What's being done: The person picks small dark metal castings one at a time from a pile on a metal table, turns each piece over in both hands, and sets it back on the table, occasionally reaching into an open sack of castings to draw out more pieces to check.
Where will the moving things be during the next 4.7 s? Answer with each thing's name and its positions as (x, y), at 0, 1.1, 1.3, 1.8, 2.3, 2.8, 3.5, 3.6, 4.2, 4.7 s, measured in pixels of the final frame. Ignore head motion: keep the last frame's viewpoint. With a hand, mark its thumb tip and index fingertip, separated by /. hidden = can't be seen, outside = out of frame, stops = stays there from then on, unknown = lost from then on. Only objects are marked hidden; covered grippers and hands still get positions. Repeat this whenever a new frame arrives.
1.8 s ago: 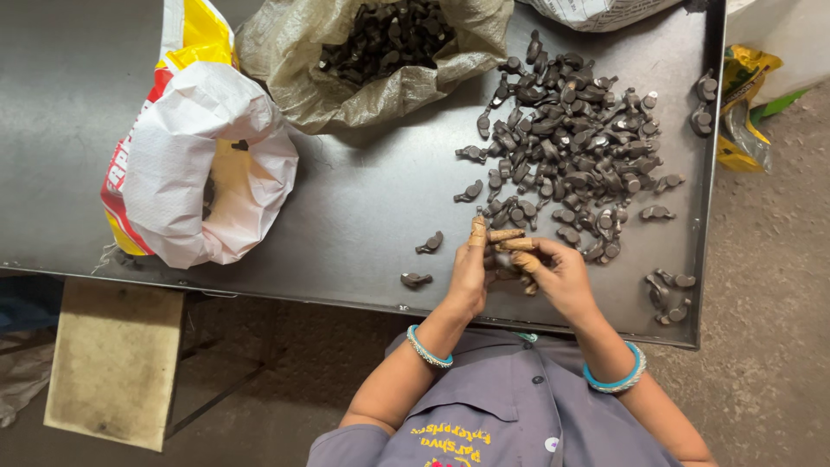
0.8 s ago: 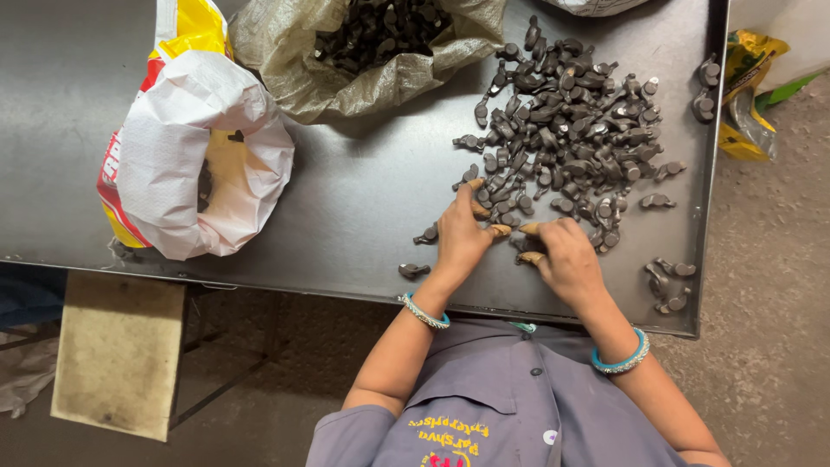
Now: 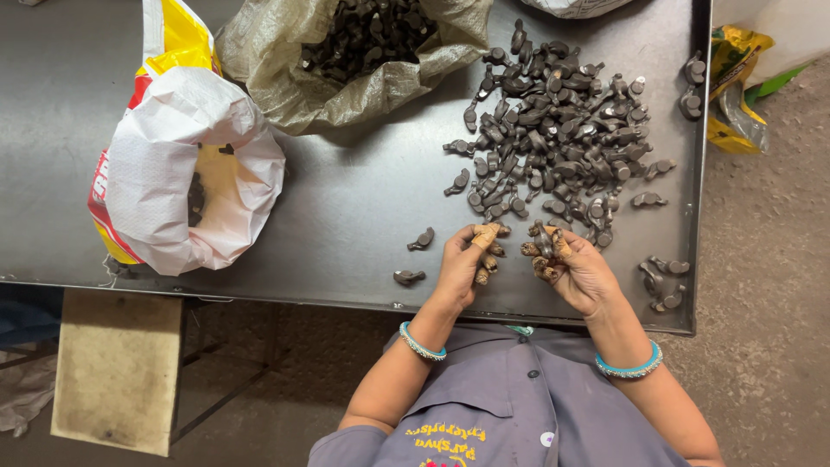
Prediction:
handful of dark metal castings: (493, 250) (407, 314) (407, 313) (392, 320) (374, 332) (380, 338) (20, 224) outside (223, 412) (315, 384)
small dark metal casting: (543, 243) (449, 301) (441, 293) (419, 305) (398, 318) (396, 318) outside outside hidden hidden
small dark metal casting: hidden hidden hidden hidden hidden hidden (337, 380) (313, 411) (332, 408) (389, 367)
left hand: (490, 232)/(498, 232) (425, 300)/(431, 292) (419, 298)/(425, 300) (400, 295)/(408, 297) (380, 303)/(391, 303) (383, 312)/(395, 310) outside outside (227, 377)/(245, 364) (317, 357)/(335, 351)
right hand: (556, 239)/(541, 234) (468, 299)/(473, 284) (461, 293)/(457, 280) (438, 314)/(446, 287) (409, 339)/(415, 311) (418, 336)/(414, 318) (351, 380)/(333, 364) (331, 413)/(309, 397) (328, 417)/(339, 400) (397, 371)/(396, 355)

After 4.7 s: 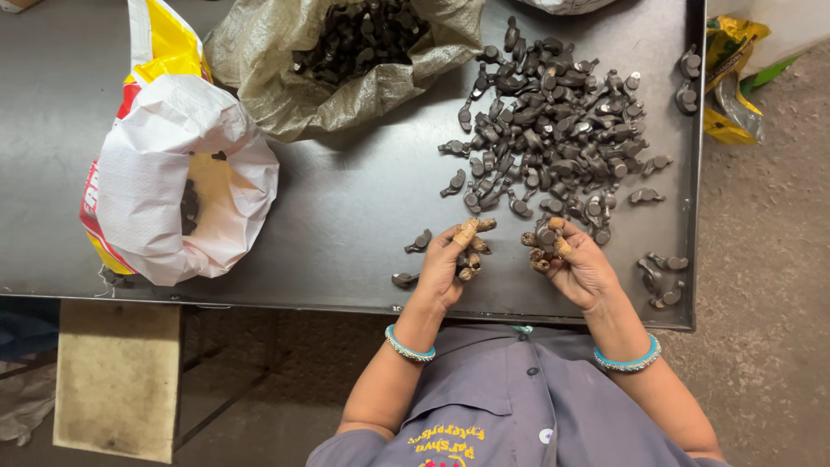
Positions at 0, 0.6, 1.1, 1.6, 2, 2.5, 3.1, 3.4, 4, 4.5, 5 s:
handful of dark metal castings: (464, 258) (466, 258) (438, 230) (432, 242) (450, 250) (442, 284) (421, 287) (416, 286) (425, 290) (430, 304) (296, 210)
small dark metal casting: hidden (519, 223) (502, 262) (502, 271) (536, 270) (530, 279) hidden hidden hidden hidden hidden
small dark metal casting: hidden hidden hidden hidden hidden hidden (478, 281) (482, 276) (508, 277) (436, 294) hidden
left hand: (470, 227)/(483, 225) (466, 222)/(484, 221) (415, 192)/(458, 197) (420, 209)/(439, 201) (442, 235)/(446, 214) (450, 265)/(455, 244) (411, 250)/(438, 258) (411, 257)/(431, 259) (422, 258)/(441, 259) (423, 257)/(448, 262) (256, 172)/(295, 163)
right hand: (561, 238)/(552, 226) (518, 236)/(520, 213) (504, 277)/(504, 255) (507, 283)/(514, 266) (553, 280)/(539, 255) (543, 279)/(527, 261) (473, 293)/(484, 268) (483, 288)/(494, 266) (521, 284)/(502, 264) (458, 302)/(438, 284) (434, 277)/(417, 252)

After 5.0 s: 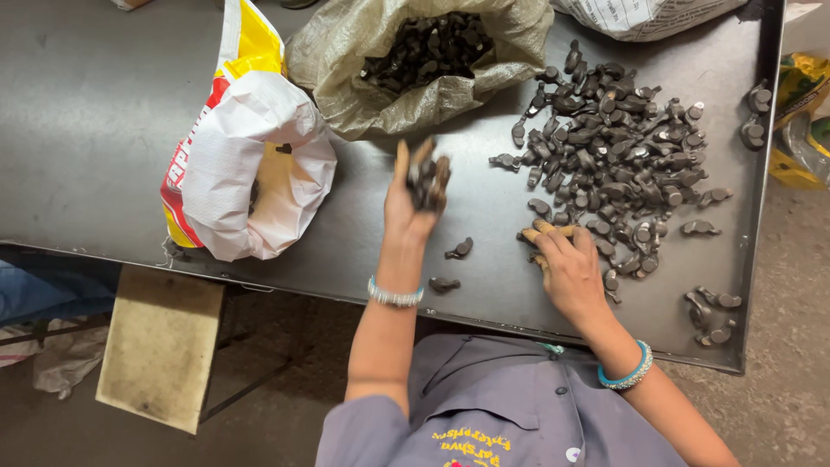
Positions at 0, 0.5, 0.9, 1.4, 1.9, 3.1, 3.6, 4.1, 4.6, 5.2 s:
small dark metal casting: (529, 237) (532, 247) (560, 246) (567, 251) (567, 251) (578, 247) (573, 249) (575, 239) (572, 242) outside
left hand: (397, 144)/(430, 140) (458, 114)/(451, 91) (538, 239)/(547, 223) (544, 242)/(544, 239) (542, 237)/(548, 236) (556, 239)/(555, 235) (556, 232)/(560, 236) (557, 234)/(553, 233) (554, 235)/(546, 237) outside
right hand: (543, 259)/(532, 233) (538, 260)/(539, 241) (565, 257)/(577, 238) (586, 264)/(590, 241) (589, 259)/(598, 239) (605, 243)/(595, 241) (595, 245)/(593, 247) (598, 230)/(589, 234) (593, 233)/(584, 238) (541, 202)/(540, 183)

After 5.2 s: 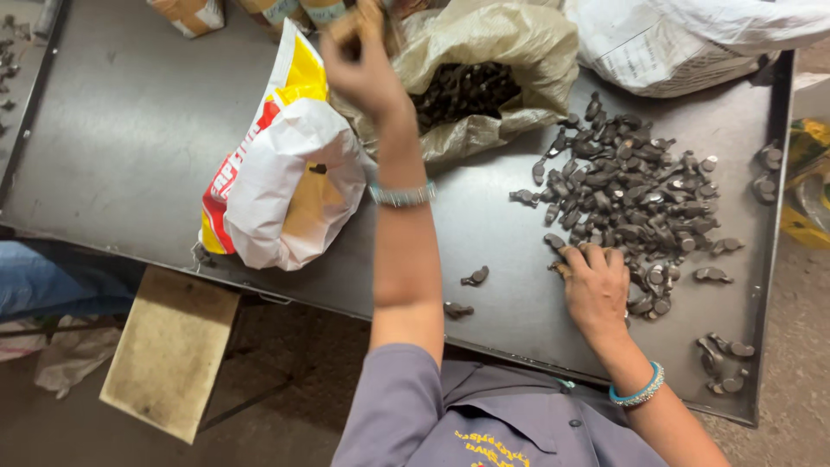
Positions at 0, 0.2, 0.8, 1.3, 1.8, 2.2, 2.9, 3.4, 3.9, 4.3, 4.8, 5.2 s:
small dark metal casting: (353, 42) (352, 7) hidden hidden hidden hidden hidden hidden hidden hidden hidden hidden
small dark metal casting: hidden hidden (554, 307) (583, 307) (584, 312) (576, 299) (589, 305) (588, 306) hidden hidden hidden hidden
small dark metal casting: hidden hidden hidden hidden hidden hidden hidden hidden hidden (562, 304) (560, 307) (601, 308)
small dark metal casting: (524, 197) (524, 197) (516, 207) (558, 270) (565, 274) stops
left hand: (375, 31)/(370, 43) outside (515, 217)/(522, 192) (554, 279)/(558, 260) (576, 314)/(573, 299) (553, 295)/(557, 295) (564, 301)/(567, 304) (564, 301)/(568, 307) (538, 273)/(541, 278) (545, 281)/(544, 259) (544, 277)/(546, 263) (543, 281)/(545, 268)
right hand: (564, 270)/(564, 250) (559, 274)/(560, 257) (561, 322)/(565, 296) (585, 320)/(604, 298) (589, 328)/(607, 308) (592, 325)/(610, 303) (610, 309)/(606, 295) (611, 309)/(600, 298) (594, 303)/(598, 276) (579, 320)/(579, 293) (564, 319)/(570, 300) (610, 313)/(603, 295)

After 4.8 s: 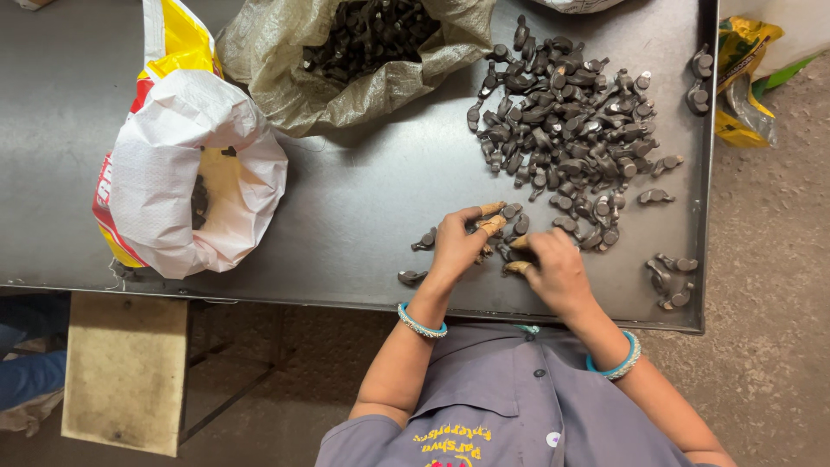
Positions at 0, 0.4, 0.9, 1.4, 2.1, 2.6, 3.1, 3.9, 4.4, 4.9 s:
handful of dark metal castings: (482, 241) (482, 243) (491, 243) (479, 244) (477, 242) (488, 244) (494, 250) (469, 250) (480, 256) (493, 265)
small dark metal casting: (514, 254) (557, 247) (563, 247) hidden hidden hidden hidden hidden hidden hidden
small dark metal casting: hidden hidden hidden (527, 237) (538, 250) (556, 247) (551, 247) hidden hidden hidden
small dark metal casting: hidden hidden hidden hidden (524, 229) (524, 229) (524, 229) (535, 243) (545, 251) (551, 255)
left hand: (494, 223)/(494, 207) (493, 228)/(494, 213) (505, 223)/(509, 210) (477, 211)/(494, 219) (481, 226)/(485, 212) (488, 229)/(492, 221) (496, 221)/(510, 225) (454, 217)/(479, 226) (466, 223)/(491, 236) (483, 232)/(506, 246)
right hand: (520, 266)/(523, 245) (566, 251)/(558, 232) (578, 246)/(558, 233) (537, 244)/(537, 221) (535, 261)/(543, 239) (573, 250)/(556, 243) (565, 251)/(553, 233) (535, 254)/(533, 224) (556, 262)/(554, 239) (548, 268)/(553, 255)

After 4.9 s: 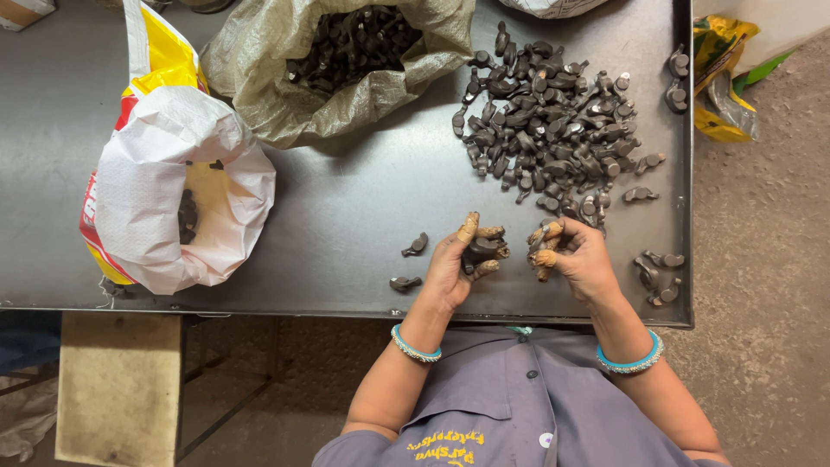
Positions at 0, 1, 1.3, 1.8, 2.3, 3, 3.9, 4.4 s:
handful of dark metal castings: (482, 250) (485, 258) (498, 270) (489, 269) (481, 270) (420, 163) hidden hidden
small dark metal casting: hidden (538, 228) (525, 245) (522, 242) (513, 248) hidden hidden hidden
small dark metal casting: hidden (513, 219) (513, 219) (513, 219) (513, 219) (504, 229) (529, 245) (513, 264)
left hand: (470, 218)/(494, 231) (486, 233)/(500, 234) (499, 240)/(509, 246) (492, 233)/(504, 244) (485, 233)/(496, 246) (391, 122)/(419, 133) (512, 275)/(491, 240) (494, 277)/(481, 262)
right hand: (536, 251)/(540, 239) (552, 231)/(562, 209) (545, 244)/(552, 223) (542, 241)/(532, 229) (534, 248)/(525, 236) (506, 245)/(498, 222) (545, 248)/(554, 232) (533, 276)/(548, 265)

